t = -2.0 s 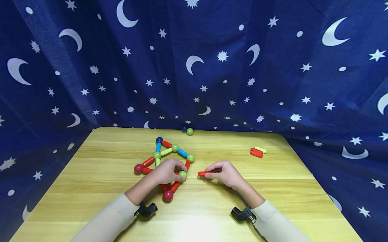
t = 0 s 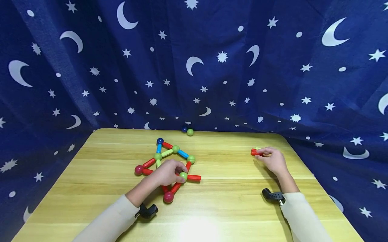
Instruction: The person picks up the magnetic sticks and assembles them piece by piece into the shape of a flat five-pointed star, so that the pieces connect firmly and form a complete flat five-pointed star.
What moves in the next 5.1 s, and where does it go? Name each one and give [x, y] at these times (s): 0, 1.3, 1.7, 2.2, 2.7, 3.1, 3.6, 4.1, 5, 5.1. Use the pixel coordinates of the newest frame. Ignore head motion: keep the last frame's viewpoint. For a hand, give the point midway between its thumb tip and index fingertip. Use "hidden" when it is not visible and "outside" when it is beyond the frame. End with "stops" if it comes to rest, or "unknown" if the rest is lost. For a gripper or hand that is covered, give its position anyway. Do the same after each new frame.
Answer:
red magnetic stick: [256, 154] [250, 157] [239, 159] [223, 163] [209, 165] [203, 164] [200, 165] [197, 165] stops
right hand: [262, 156] [255, 159] [242, 162] [226, 166] [212, 168] [207, 168] [204, 168] [204, 152] [194, 132] [193, 131]

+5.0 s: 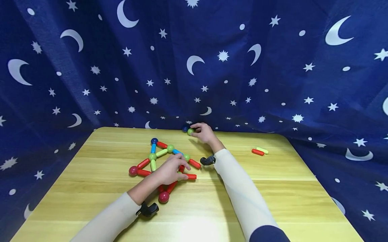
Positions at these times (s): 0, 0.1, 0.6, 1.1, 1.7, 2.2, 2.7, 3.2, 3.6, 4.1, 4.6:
green magnetic ball: [190, 132] [191, 132] [192, 134] [196, 136] [201, 148] [204, 165] [202, 177] [200, 178] stops
right hand: [194, 131] [194, 131] [194, 133] [197, 136] [204, 147] [207, 166] [207, 178] [206, 175] [199, 163] [196, 168] [197, 170]

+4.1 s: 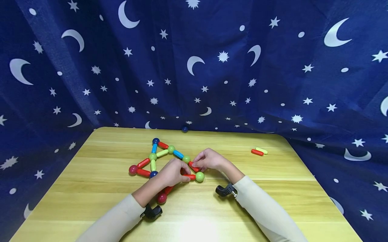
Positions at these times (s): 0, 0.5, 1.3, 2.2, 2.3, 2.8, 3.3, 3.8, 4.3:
red magnetic stick: [190, 177] [189, 177] [185, 182] [174, 191] [176, 191] [171, 195] [167, 195] stops
red magnetic stick: [193, 167] [192, 168] [190, 172] [184, 185] [184, 186] [182, 190] [177, 192] stops
red magnetic stick: [257, 153] [257, 153] [257, 153] [256, 152] [257, 152] [254, 155] [247, 156] [227, 164] [211, 175]
green magnetic ball: [199, 177] [199, 177] [196, 182] [183, 197] [183, 197] [177, 201] [170, 202] stops
left hand: [194, 180] [193, 181] [184, 173] [189, 175] [192, 174] [193, 179] [192, 184] stops
right hand: [196, 168] [197, 170] [235, 148] [263, 154] [263, 154] [260, 158] [252, 159] [231, 168] [215, 180]

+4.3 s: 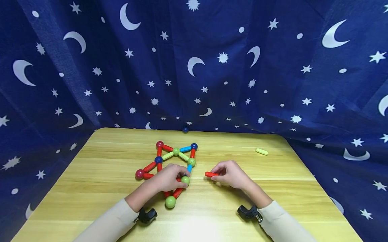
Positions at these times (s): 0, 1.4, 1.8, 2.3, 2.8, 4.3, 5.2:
red magnetic stick: [212, 175] [196, 182] stops
yellow-green magnetic stick: [262, 151] [262, 151] [262, 151] [262, 151] [262, 151] [251, 154] [220, 165]
right hand: [216, 180] [200, 186] [204, 184] [237, 158] [264, 150] [255, 155] [224, 168]

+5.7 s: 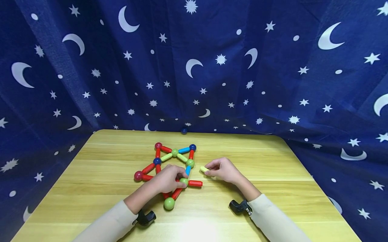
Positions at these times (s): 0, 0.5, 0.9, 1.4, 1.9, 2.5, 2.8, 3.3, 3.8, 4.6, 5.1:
magnetic stick and ball star assembly: [170, 171] [170, 171] [170, 171] [163, 171] [153, 170] stops
red magnetic stick: [166, 196] [166, 196] [166, 196] [163, 196] [153, 194] stops
red magnetic stick: [176, 194] [176, 194] [176, 194] [173, 193] [164, 190] [161, 190] stops
red magnetic stick: [195, 184] [195, 184] [195, 184] [190, 180] [180, 177] [177, 176] stops
yellow-green magnetic stick: [206, 171] [200, 168] [197, 167] [191, 164] [181, 163] stops
green magnetic ball: [169, 204] [169, 204] [169, 204] [167, 203] [158, 201] stops
dark blue magnetic ball: [184, 131] [184, 131] [184, 131] [184, 131] [184, 131] [184, 131] [185, 130] [185, 131] [185, 134] [188, 146] [191, 159]
left hand: [191, 186] [191, 186] [191, 186] [185, 183] [176, 180] [173, 179] [176, 177] [180, 180] [181, 180] [183, 176] [183, 177]
right hand: [210, 173] [204, 171] [202, 170] [200, 154] [192, 139] [186, 131] [186, 131] [186, 130] [187, 134] [190, 146] [193, 161]

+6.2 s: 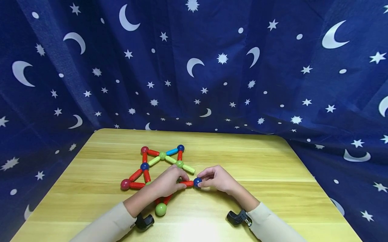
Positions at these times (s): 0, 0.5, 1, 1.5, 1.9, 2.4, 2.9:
magnetic stick and ball star assembly: [161, 174] [161, 174] [161, 174] [163, 173] [165, 172] [165, 172] [185, 171]
red magnetic stick: [187, 184] [187, 184] [188, 184] [188, 182] [188, 183] [187, 184] [195, 192]
yellow-green magnetic stick: [189, 169] [189, 169] [188, 169] [189, 170] [190, 172] [189, 172] [204, 185]
dark blue magnetic ball: [198, 182] [197, 183] [197, 183] [197, 180] [197, 181] [198, 183] [206, 197]
left hand: [192, 187] [192, 188] [190, 188] [191, 187] [192, 186] [183, 186] [188, 182]
right hand: [202, 184] [199, 169] [192, 171] [193, 173] [195, 174] [186, 177] [203, 178]

